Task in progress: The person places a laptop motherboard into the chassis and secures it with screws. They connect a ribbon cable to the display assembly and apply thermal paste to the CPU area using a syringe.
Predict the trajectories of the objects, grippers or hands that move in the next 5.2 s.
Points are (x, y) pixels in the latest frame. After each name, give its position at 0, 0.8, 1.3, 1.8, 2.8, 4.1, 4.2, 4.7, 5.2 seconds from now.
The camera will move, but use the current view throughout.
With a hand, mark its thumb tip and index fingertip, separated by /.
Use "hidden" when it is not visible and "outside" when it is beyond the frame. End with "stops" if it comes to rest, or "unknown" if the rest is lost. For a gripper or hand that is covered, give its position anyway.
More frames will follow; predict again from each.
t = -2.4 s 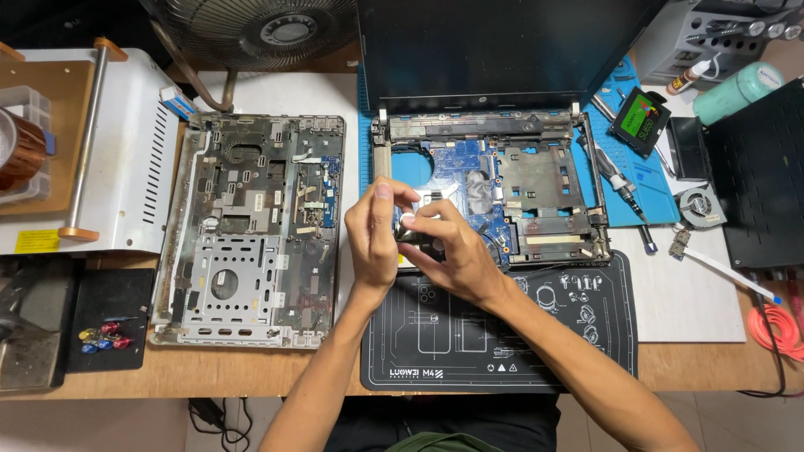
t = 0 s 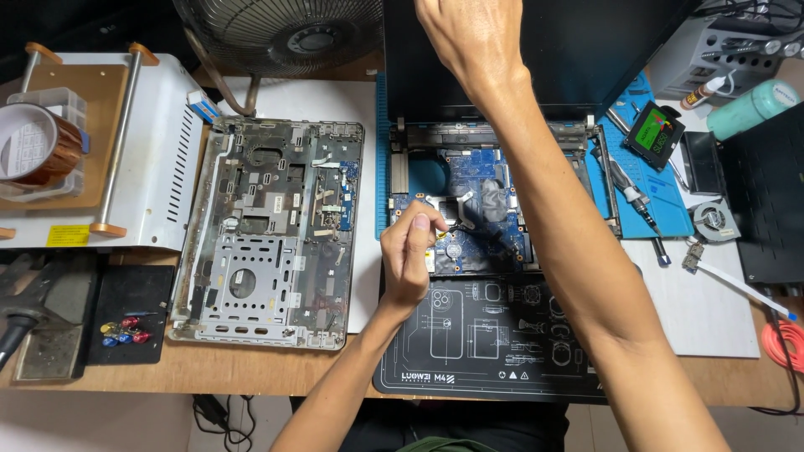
left hand: (420, 219)/(446, 236) (441, 225)/(444, 236) (385, 224)/(430, 191) (380, 230)/(421, 213) (377, 213)/(411, 194) (375, 211)/(418, 203) (373, 210)/(418, 208) (377, 211)/(420, 205) (372, 206)/(417, 203)

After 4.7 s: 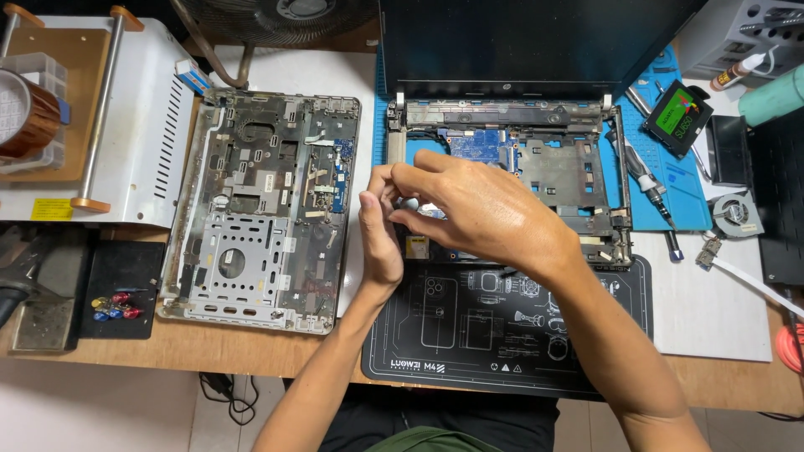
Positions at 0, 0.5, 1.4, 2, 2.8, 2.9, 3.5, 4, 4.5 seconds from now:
black precision screwdriver with silver cap: (408, 206) (410, 209) (418, 202) (419, 204) (401, 203) (403, 201) (417, 181) (405, 185) (396, 184)
left hand: (366, 194)/(415, 188) (362, 189)/(413, 186) (422, 214)/(404, 219) (418, 219)/(408, 212) (408, 217)/(397, 188) (407, 220)/(394, 189) (407, 216)/(397, 205) (390, 219)/(391, 220) (388, 223)/(391, 226)
right hand: (397, 219)/(402, 195) (399, 222)/(402, 196) (406, 207)/(429, 195) (402, 213)/(426, 199) (417, 217)/(402, 209) (415, 212)/(405, 207) (410, 174)/(426, 175) (398, 185)/(411, 177) (389, 185)/(399, 177)

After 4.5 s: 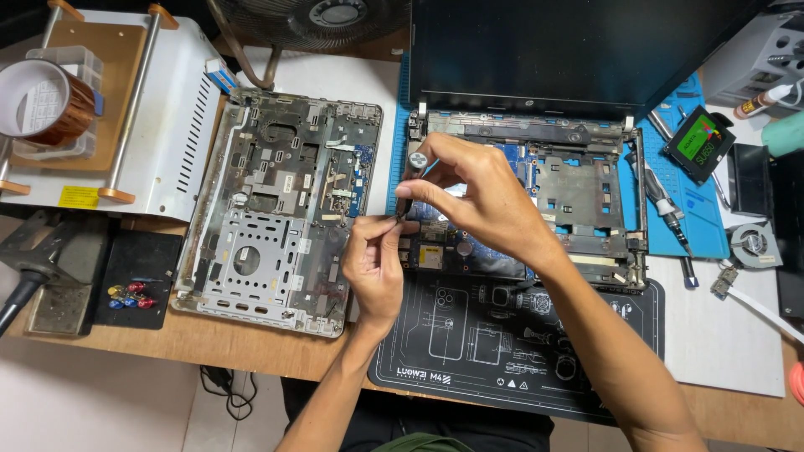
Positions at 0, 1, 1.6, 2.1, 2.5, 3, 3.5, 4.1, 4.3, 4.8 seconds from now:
left hand: (398, 224)/(401, 228) (398, 218)/(397, 210) (401, 217)/(398, 213) (414, 218)/(395, 202) (409, 224)/(387, 199) (394, 222)/(391, 203) (391, 224)/(393, 207) (394, 225)/(395, 210) stops
right hand: (402, 187)/(413, 179) (405, 188)/(407, 182) (401, 195)/(398, 191) (410, 199)/(409, 194) (409, 195)/(406, 189) (412, 197)/(410, 186) (406, 198)/(402, 185) (409, 205)/(408, 187) (411, 204)/(403, 189) (415, 203)/(410, 185)

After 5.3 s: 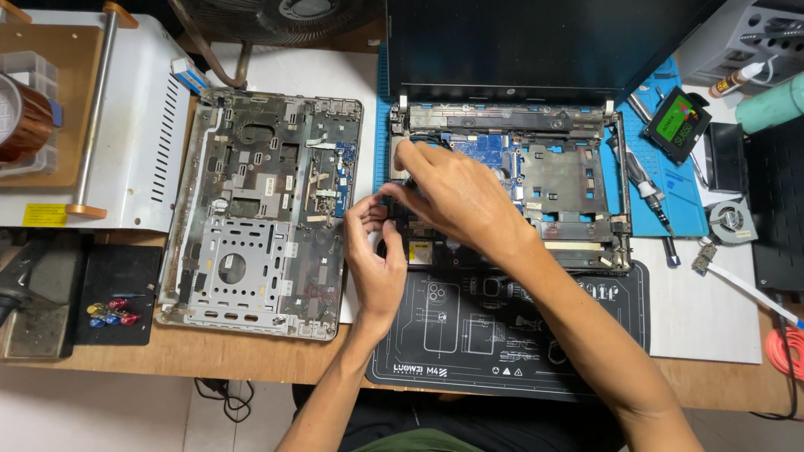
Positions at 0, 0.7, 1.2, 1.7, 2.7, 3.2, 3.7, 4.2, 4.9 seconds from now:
black precision screwdriver with silver cap: (400, 185) (392, 187) (392, 193) (392, 190) (400, 181) (456, 159) (702, 167) (772, 253) (762, 291)
small USB board with white ribbon cable: (745, 289) (745, 289) (745, 289) (745, 289) (745, 289) (745, 289) (745, 289) (745, 289) (718, 264)
left hand: (385, 222)/(378, 197) (383, 225)/(378, 198) (384, 225)/(379, 197) (382, 226)/(379, 198) (384, 222)/(380, 197) (397, 223)/(411, 207) (499, 234)/(500, 231) (633, 246)/(636, 238) (671, 270)/(671, 262)
right hand: (398, 190)/(398, 170) (392, 198)/(393, 177) (402, 200)/(389, 184) (400, 199)/(387, 180) (394, 201)/(383, 160) (449, 176)/(446, 173) (696, 164)/(683, 166) (745, 247)/(751, 249) (721, 277)/(728, 279)

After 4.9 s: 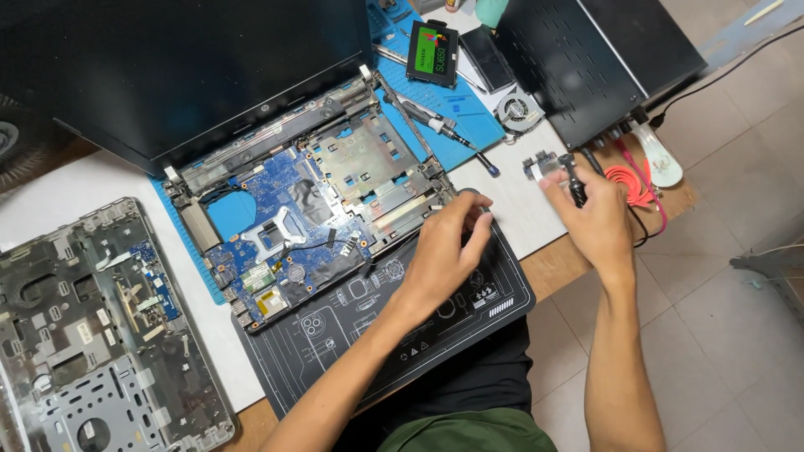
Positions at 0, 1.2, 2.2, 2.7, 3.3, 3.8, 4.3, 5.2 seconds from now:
black precision screwdriver with silver cap: (574, 182) (538, 198) (518, 196) (520, 198) (470, 223) (446, 238) (410, 273) (395, 278)
small USB board with white ribbon cable: (545, 168) (417, 207) (413, 211) (416, 211) (400, 214) (384, 224) stops
left hand: (489, 217)/(488, 207) (455, 189)/(454, 175) (452, 202)/(441, 181) (454, 200)/(444, 181) (368, 211)/(370, 205) (377, 258)/(387, 252) (370, 270)/(361, 261) (370, 275)/(369, 268)
right hand: (541, 188)/(548, 185) (519, 190)/(512, 190) (502, 192)/(498, 180) (502, 194)/(501, 184) (447, 229)/(444, 219) (432, 240)/(426, 233) (410, 274)/(388, 259) (396, 278)/(370, 262)

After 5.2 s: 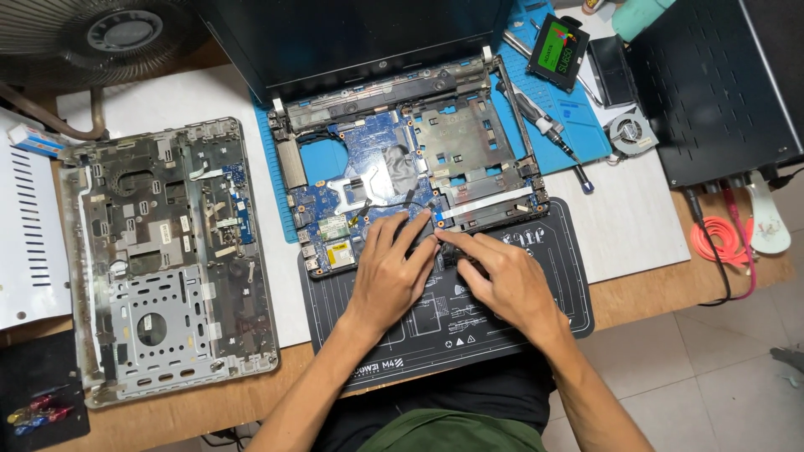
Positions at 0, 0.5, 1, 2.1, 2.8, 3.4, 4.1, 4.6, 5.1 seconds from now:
black precision screwdriver with silver cap: (460, 257) (448, 242) (430, 221) (414, 185) (411, 192) (426, 179) (445, 170) (450, 145) (466, 134)
left hand: (435, 248)/(435, 241) (432, 253)/(434, 249) (432, 256)/(428, 246) (349, 221)/(359, 213) (346, 225)/(362, 219) (347, 225)/(363, 218) (348, 227)/(370, 210) (380, 209)/(389, 197) (420, 161)/(426, 153)
right hand: (462, 258)/(439, 235) (454, 244)/(433, 218) (437, 222)/(415, 208) (401, 198)/(407, 177) (398, 202)/(405, 185) (408, 190)/(418, 173) (436, 174)/(438, 162) (448, 143)/(451, 130) (464, 133)/(470, 121)

